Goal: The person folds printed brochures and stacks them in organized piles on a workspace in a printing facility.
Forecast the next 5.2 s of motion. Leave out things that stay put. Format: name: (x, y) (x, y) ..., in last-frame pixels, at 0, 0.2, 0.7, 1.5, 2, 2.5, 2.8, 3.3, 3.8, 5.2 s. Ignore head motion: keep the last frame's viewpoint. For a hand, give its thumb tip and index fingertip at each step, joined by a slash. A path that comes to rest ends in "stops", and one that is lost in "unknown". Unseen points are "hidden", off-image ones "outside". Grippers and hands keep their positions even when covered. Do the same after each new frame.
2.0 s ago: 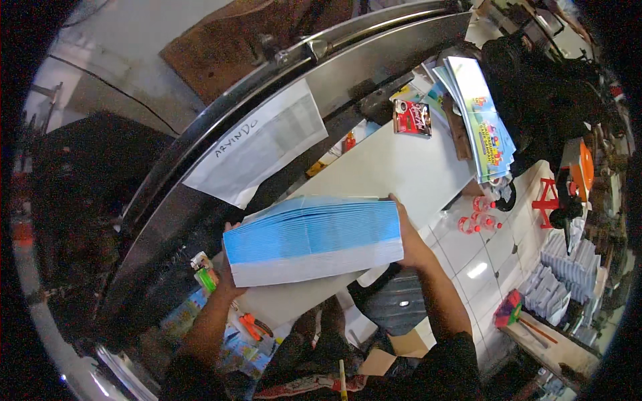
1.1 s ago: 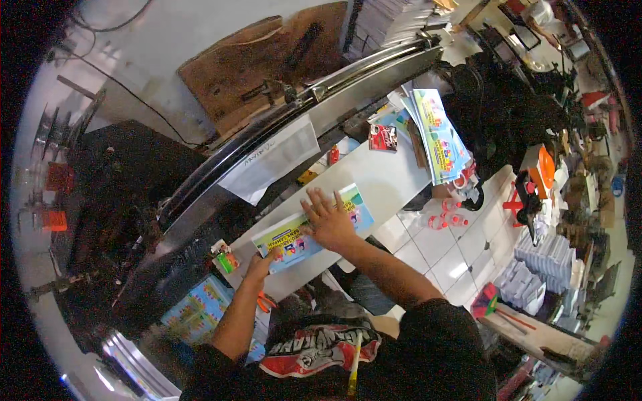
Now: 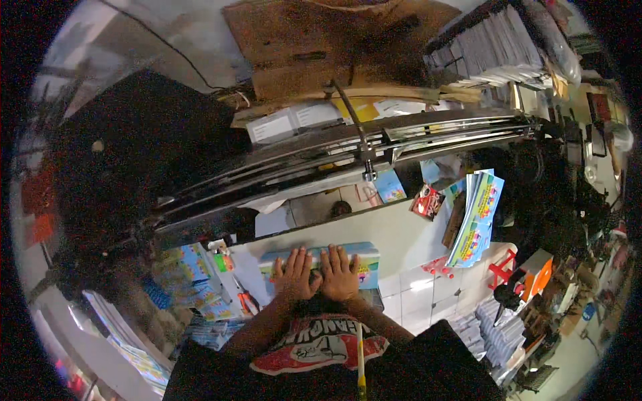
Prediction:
left hand: (319, 275)/(308, 253) (320, 271)/(310, 250) (321, 272)/(308, 248) (321, 268)/(308, 243) (324, 274)/(310, 250) (339, 263)/(339, 243) (337, 272)/(335, 253) (326, 266)/(320, 243) (317, 274)/(310, 251) (276, 268)/(273, 254)
right hand: (319, 271)/(324, 252) (322, 267)/(328, 247) (333, 246)/(342, 228) (334, 255)/(353, 234) (336, 270)/(350, 248) (343, 258)/(352, 238) (341, 268)/(348, 249) (345, 259)/(353, 239) (341, 266)/(351, 246) (364, 270)/(361, 244)

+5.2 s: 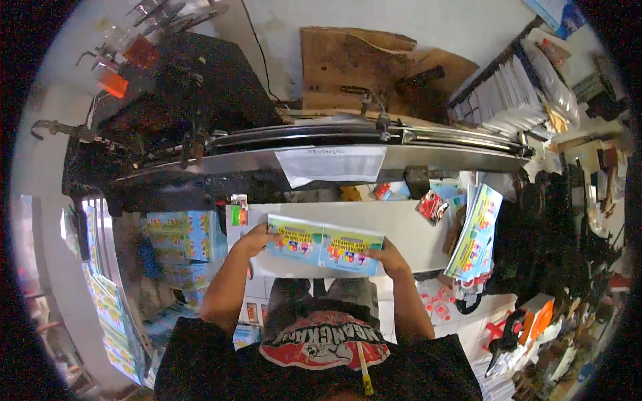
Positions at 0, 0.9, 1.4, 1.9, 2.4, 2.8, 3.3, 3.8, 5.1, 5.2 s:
thick stack of folded blue brochures: (324, 246) (326, 236) (337, 221) (274, 296) (232, 323) (226, 342) (232, 375) (222, 376) (256, 353) (259, 352)
left hand: (282, 238)/(283, 228) (285, 254)/(274, 215) (297, 245)/(283, 216) (255, 313)/(246, 294) (234, 349)/(237, 343) (242, 368)/(246, 362) (251, 393)/(254, 388) (244, 389)/(246, 385) (257, 366)/(261, 365) (256, 364)/(262, 363)
right hand: (364, 255)/(366, 237) (375, 251)/(380, 216) (398, 234)/(403, 201) (318, 275)/(318, 247) (228, 285)/(228, 278) (206, 308)/(210, 305) (215, 356)/(216, 350) (200, 360)/(202, 355) (254, 335)/(252, 329) (257, 332)/(256, 327)

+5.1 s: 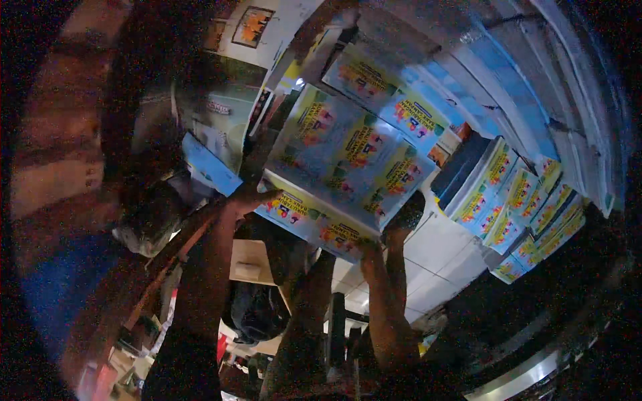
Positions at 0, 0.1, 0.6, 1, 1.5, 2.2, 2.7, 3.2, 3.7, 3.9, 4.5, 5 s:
left hand: (277, 197)/(268, 174) (280, 194)/(270, 170) (280, 194)/(265, 162) (289, 192)/(276, 162) (284, 194)/(262, 176) (297, 212)/(316, 202) (302, 215)/(316, 207) (289, 210)/(307, 201) (282, 226)/(297, 213) (284, 274)/(296, 266) (311, 344)/(319, 333) (319, 359)/(326, 340)
right hand: (360, 246)/(368, 230) (360, 242)/(367, 228) (362, 242)/(366, 231) (364, 243)/(371, 229) (369, 244)/(385, 225) (368, 225)/(380, 196) (337, 218)/(341, 182) (338, 220)/(343, 179) (390, 230)/(403, 210) (420, 283)/(432, 264) (476, 327)/(481, 320) (475, 359)/(481, 341)

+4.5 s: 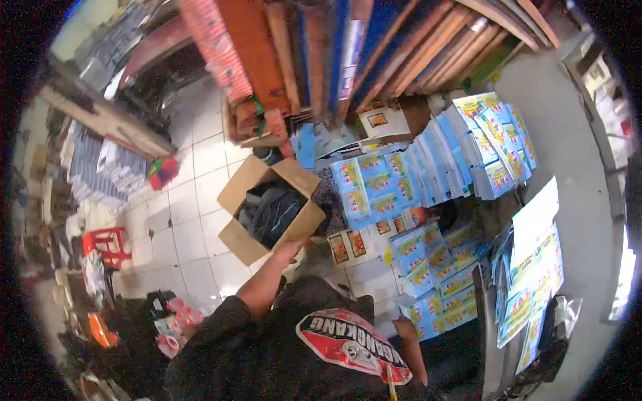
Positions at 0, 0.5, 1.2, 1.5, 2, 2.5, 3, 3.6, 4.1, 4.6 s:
small bundle of blue brochures: hidden hidden (525, 209) (515, 195) (537, 173) (538, 281) (521, 323) (521, 339) (523, 332) (517, 337)
left hand: (303, 238)/(303, 244) (306, 243)/(308, 246) (350, 218)/(349, 216) (520, 200)/(508, 179) (538, 173)/(532, 159) (555, 280)/(553, 276) (540, 329)/(539, 321) (534, 345)/(532, 341) (541, 333)/(538, 329) (531, 347)/(529, 342)
right hand: (393, 322)/(396, 322) (403, 300)/(407, 292) (402, 333)/(406, 328) (470, 359)/(477, 351) (506, 358)/(514, 350) (541, 315)/(539, 299) (521, 347)/(526, 337) (522, 360)/(528, 350) (519, 363)/(520, 353) (522, 359)/(521, 353)

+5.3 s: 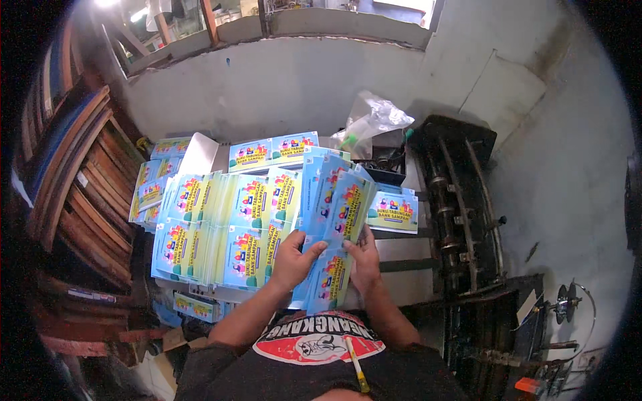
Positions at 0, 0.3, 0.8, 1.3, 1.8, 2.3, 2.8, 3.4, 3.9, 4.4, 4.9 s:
small bundle of blue brochures: (331, 236) (363, 218) (358, 259) (358, 270) (365, 269) (364, 272) (360, 268) (359, 249) (382, 268) (371, 268) (371, 268)
single folded blue brochure: hidden hidden hidden hidden (369, 255) (369, 252) (397, 204) (355, 195) stops
large bundle of blue-green brochures: (189, 225) (189, 225) (189, 225) (189, 225) (189, 225) (189, 225) (189, 225) (189, 225) (189, 225) (203, 227) (203, 228)
left hand: (324, 248)/(315, 239) (320, 263)/(335, 238) (293, 272)/(306, 236) (303, 291)/(287, 244) (312, 288)/(305, 255) (312, 284)/(306, 252) (313, 281)/(307, 270) (319, 272)/(316, 263) (191, 234)/(168, 224) (192, 219)/(182, 219) (187, 220)/(193, 223)
right hand: (349, 241)/(358, 220) (366, 257)/(397, 232) (402, 276)/(420, 251) (392, 299)/(428, 256) (424, 283)/(425, 275) (414, 288)/(415, 279) (465, 194)/(464, 192) (391, 255)/(385, 240) (391, 262)/(409, 242) (235, 231)/(250, 222) (223, 214)/(237, 211)

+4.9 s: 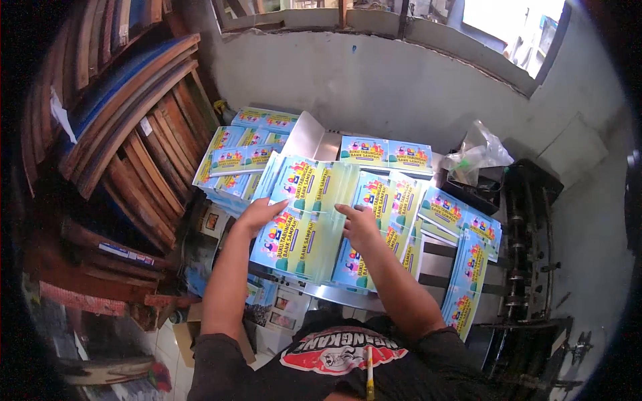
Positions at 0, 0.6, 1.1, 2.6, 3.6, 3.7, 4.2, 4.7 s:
large bundle of blue-green brochures: (304, 216) (291, 213) (372, 198) (518, 311) (517, 319) (517, 316) (508, 284) (494, 283)
few loose blue brochures: hidden hidden hidden (468, 264) (475, 267) (498, 251) (469, 258) (466, 264)
left hand: (287, 203)/(288, 207) (276, 211)/(282, 208) (325, 190)/(333, 185) (463, 274)/(457, 254) (496, 282)/(491, 266) (500, 268)/(495, 259) (455, 280)/(452, 255) (461, 265)/(458, 256)
right hand: (336, 207)/(343, 205) (303, 218)/(294, 209) (394, 224)/(371, 190) (515, 328)/(520, 321) (515, 342)/(520, 338) (513, 342)/(519, 337) (508, 297)/(504, 285) (496, 285)/(492, 276)

